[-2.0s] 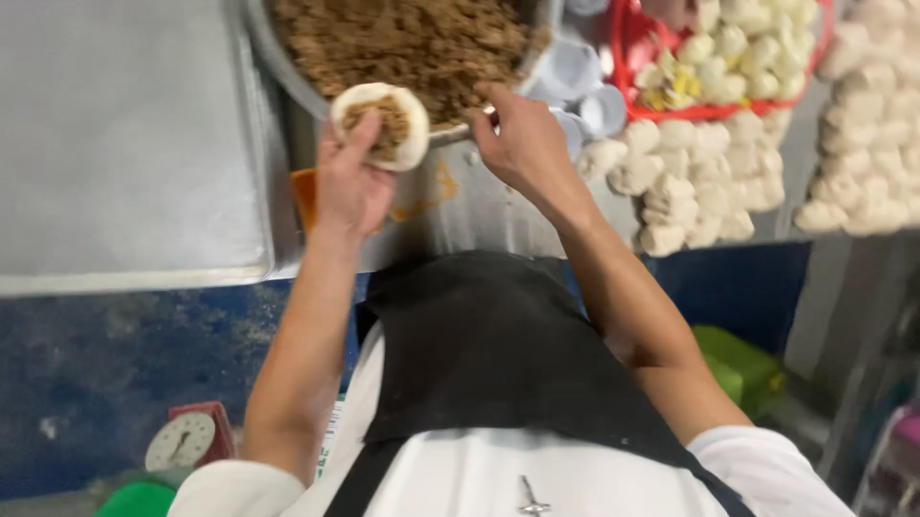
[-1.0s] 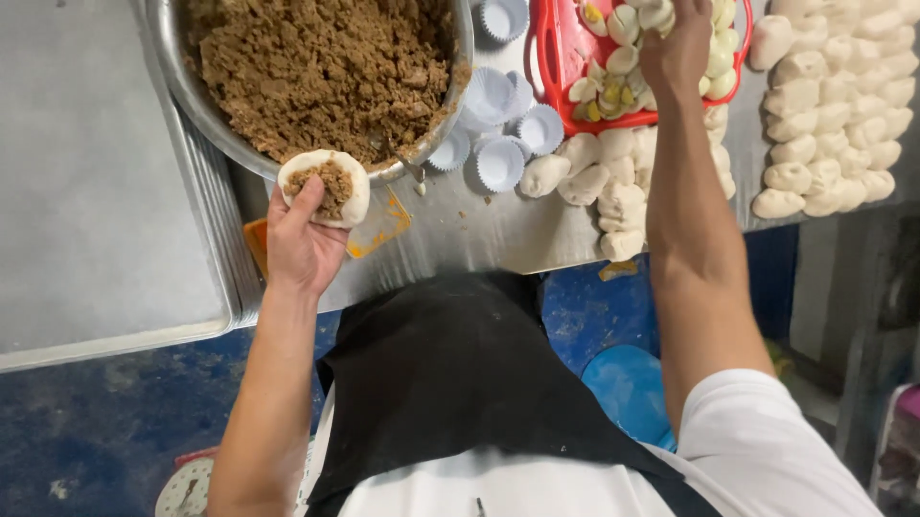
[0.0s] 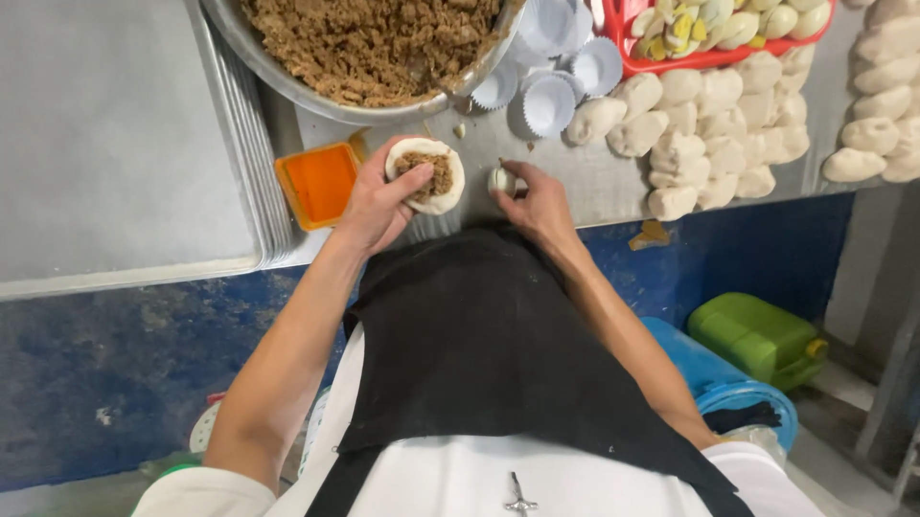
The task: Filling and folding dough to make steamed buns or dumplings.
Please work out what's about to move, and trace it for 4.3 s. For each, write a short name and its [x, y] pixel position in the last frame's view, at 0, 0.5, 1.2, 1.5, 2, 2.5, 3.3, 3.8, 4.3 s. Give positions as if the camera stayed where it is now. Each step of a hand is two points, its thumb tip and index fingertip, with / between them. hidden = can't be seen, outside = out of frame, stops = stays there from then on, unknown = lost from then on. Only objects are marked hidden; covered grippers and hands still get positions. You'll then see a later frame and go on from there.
white dough bun with filling: [425, 175] [449, 183] [457, 179] [454, 173] [442, 173] [446, 173] [448, 153] [460, 174] [459, 186]
boiled egg half: [499, 181] [455, 222] stops
boiled egg wedge with yolk: hidden [505, 174] [496, 175] [461, 177] [452, 174] [445, 177] [438, 162] [446, 174] [453, 184]
left hand: [424, 169]/[428, 144] [454, 178]/[461, 162] [461, 166]/[467, 157] [458, 174]/[463, 149] [458, 181]/[457, 144] [459, 188]/[460, 140] [461, 166]/[455, 116] [466, 187]/[479, 142] [470, 205]/[484, 164]
right hand: [497, 192]/[506, 164] [504, 181]/[505, 163] [499, 184]/[501, 165] [470, 188]/[478, 172] [473, 203]/[463, 181] [474, 160]/[467, 146] [492, 174]/[499, 157] [494, 187]/[501, 165] [491, 196]/[496, 172]

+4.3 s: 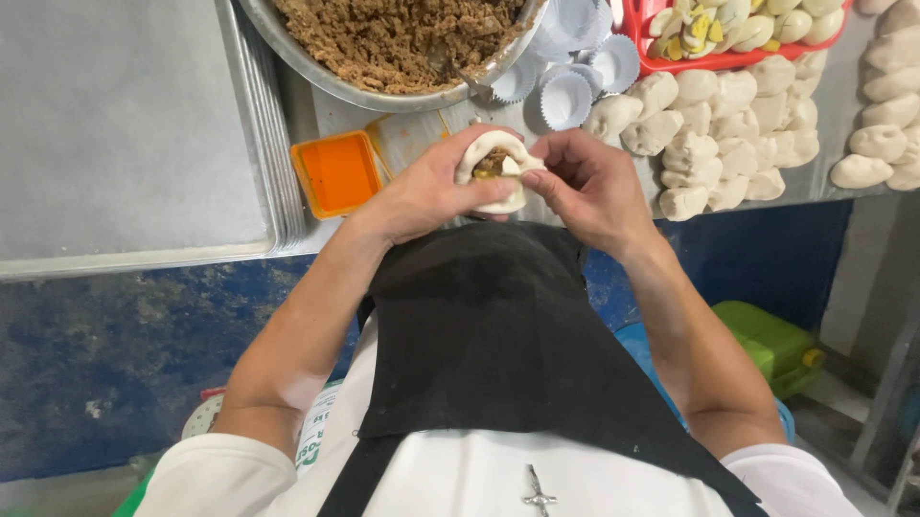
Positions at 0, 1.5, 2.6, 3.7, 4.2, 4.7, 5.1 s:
white dough bun with filling: [496, 169] [488, 150] [474, 160] [482, 139] [487, 153] [452, 151] [472, 150]
left hand: [508, 188]/[522, 148] [491, 160]/[501, 115] [437, 144]/[493, 126] [436, 109]/[501, 100] [450, 131]/[479, 85] [431, 87]/[488, 115] [446, 92]/[500, 113]
right hand: [528, 180]/[532, 157] [505, 173]/[516, 140] [502, 179]/[507, 139] [509, 149]/[524, 125] [514, 160]/[518, 143] [489, 170]/[484, 126] [477, 187]/[483, 107]

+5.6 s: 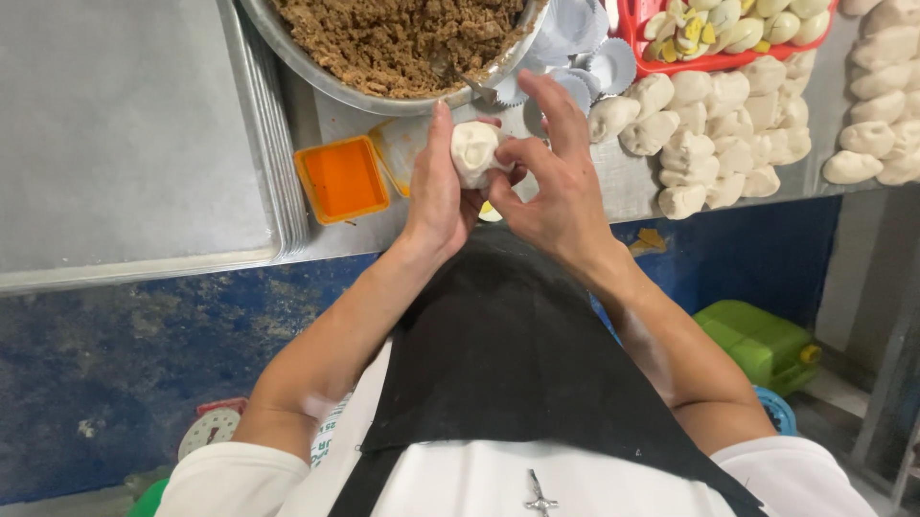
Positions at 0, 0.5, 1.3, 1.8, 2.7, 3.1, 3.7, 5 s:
white dough bun with filling: [477, 152] [493, 170] [551, 125] [590, 186] stops
white dough piece shaped into a bun: [612, 118] [612, 118] [612, 118] [612, 118] [548, 186] [509, 186] [486, 196] [360, 172]
metal spoon: [476, 88] [476, 88] [476, 88] [476, 88] [476, 88] hidden hidden [429, 35]
left hand: [431, 107]/[494, 124] [457, 125]/[501, 146] [514, 95]/[542, 123] [497, 89]/[505, 101] [503, 77]/[569, 68] [462, 85]/[568, 61] [405, 46]/[494, 43] [354, 166]/[359, 146]
right hand: [498, 172]/[507, 158] [483, 216]/[505, 142] [534, 135]/[554, 107] [582, 176]/[624, 138] [562, 163]/[569, 123] [559, 90]/[599, 34] [535, 197]/[547, 181] [452, 29]/[466, 41]

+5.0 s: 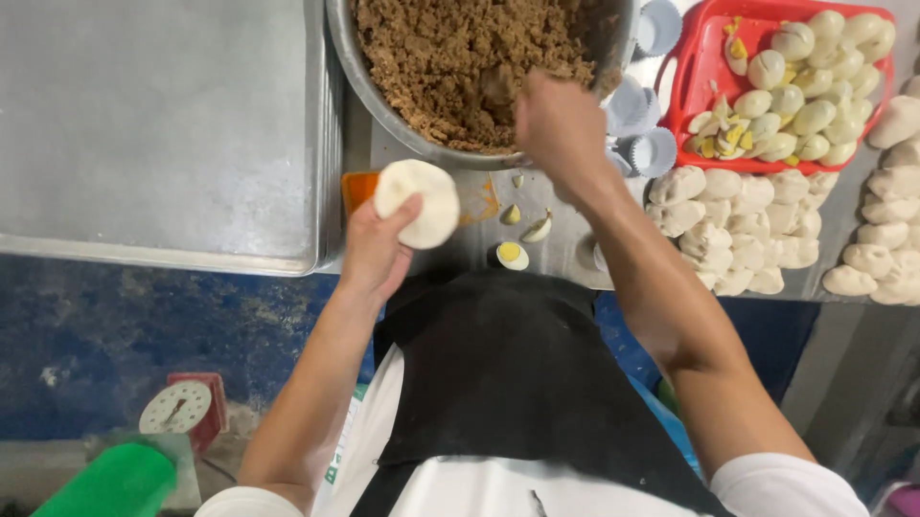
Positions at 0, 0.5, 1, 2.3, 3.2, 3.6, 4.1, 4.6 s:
white dough piece shaped into a bun: [417, 203] [384, 164] [469, 96] [467, 119] [464, 144] stops
metal spoon: [499, 95] [458, 108] [483, 96] [499, 109] [527, 145] [546, 124] [563, 117] [591, 152]
left hand: [414, 197]/[419, 178] [382, 160]/[384, 144] [436, 74]/[463, 63] [459, 101]/[468, 87] [470, 126]/[465, 109] [474, 127]/[466, 108] [473, 127]/[473, 112] [470, 147]/[464, 111]
right hand: [523, 96]/[532, 107] [477, 102]/[469, 105] [504, 142]/[495, 106] [520, 167]/[515, 129] [539, 192]/[534, 158] [558, 171]/[556, 138] [572, 139]/[562, 127] [622, 147]/[622, 152]

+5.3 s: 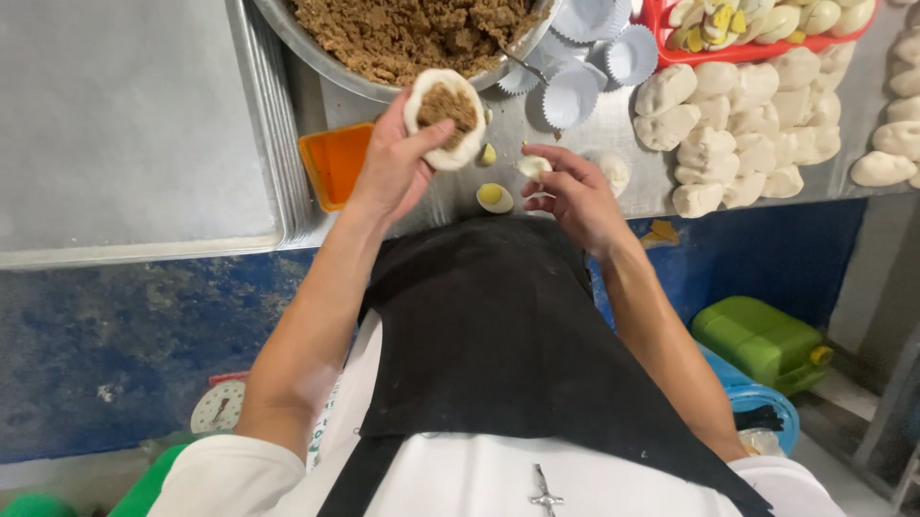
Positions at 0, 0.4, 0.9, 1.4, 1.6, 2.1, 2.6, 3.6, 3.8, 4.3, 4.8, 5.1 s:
white dough piece shaped into a bun: [444, 119] [483, 142] [483, 138] [441, 116] [437, 115] [452, 135] [468, 87] [493, 123] [510, 140] [500, 155] [494, 130] [492, 107]
boiled egg white wedge: [533, 167] [493, 140] [485, 144] [436, 121] [430, 122] [449, 112] [470, 100] [485, 141] hidden hidden hidden hidden
boiled egg yolk piece: [487, 154] [487, 154] [487, 154] [487, 154] [495, 152] [469, 118] [461, 71] [496, 109] [511, 137] [504, 147] [493, 136] hidden
left hand: [449, 124]/[442, 79] [490, 143]/[494, 108] [488, 146]/[489, 103] [448, 116]/[450, 84] [441, 113]/[436, 75] [454, 139]/[454, 90] [483, 109]/[461, 56] [507, 147]/[497, 85] [518, 164]/[524, 114] [513, 164]/[535, 125] [476, 139]/[487, 79] [488, 109]/[491, 61]
right hand: [542, 178]/[529, 154] [517, 149]/[521, 142] [526, 149]/[528, 131] [508, 153]/[517, 146] [488, 160]/[507, 151] [489, 130]/[490, 97] [493, 137]/[519, 112] [532, 150]/[543, 129] [539, 165]/[563, 102] [527, 169]/[533, 127] [526, 149]/[529, 129] [511, 147]/[534, 79]

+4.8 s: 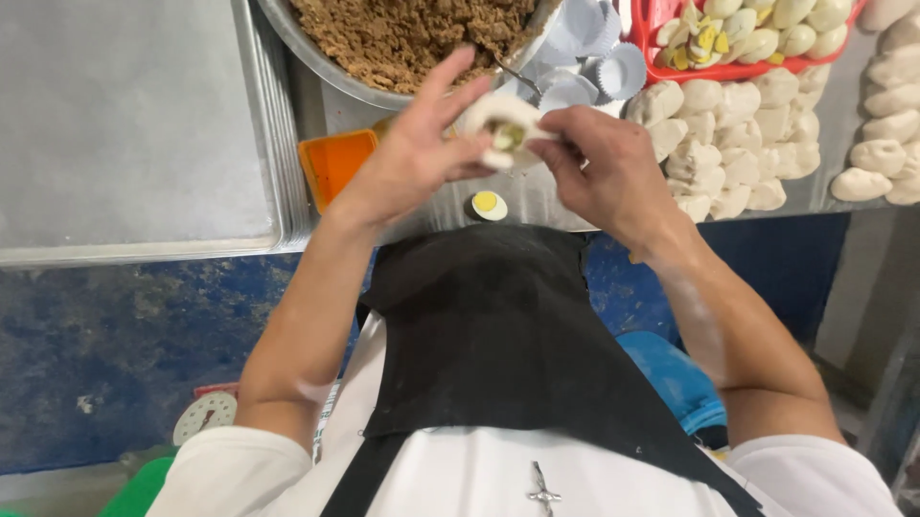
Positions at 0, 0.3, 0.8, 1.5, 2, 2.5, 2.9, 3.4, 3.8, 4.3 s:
white dough piece shaped into a bun: [503, 132] [503, 109] [512, 108] [492, 139] [486, 145] [483, 116] [487, 120] [488, 140] [493, 155] [585, 168]
left hand: [486, 140]/[498, 84] [499, 111]/[503, 65] [479, 122]/[501, 79] [438, 127]/[486, 97] [443, 93]/[522, 91] [428, 81]/[495, 79] [439, 93]/[496, 79] [482, 91]/[498, 98] [467, 71]/[525, 133] [504, 131]/[517, 135]
right hand: [534, 151]/[537, 132] [521, 148]/[545, 83] [519, 132]/[536, 114] [518, 157]/[535, 101] [513, 163]/[518, 135] [513, 127]/[528, 91] [513, 132]/[518, 99] [506, 155]/[512, 138] [506, 165]/[494, 126] [559, 186]/[582, 149]

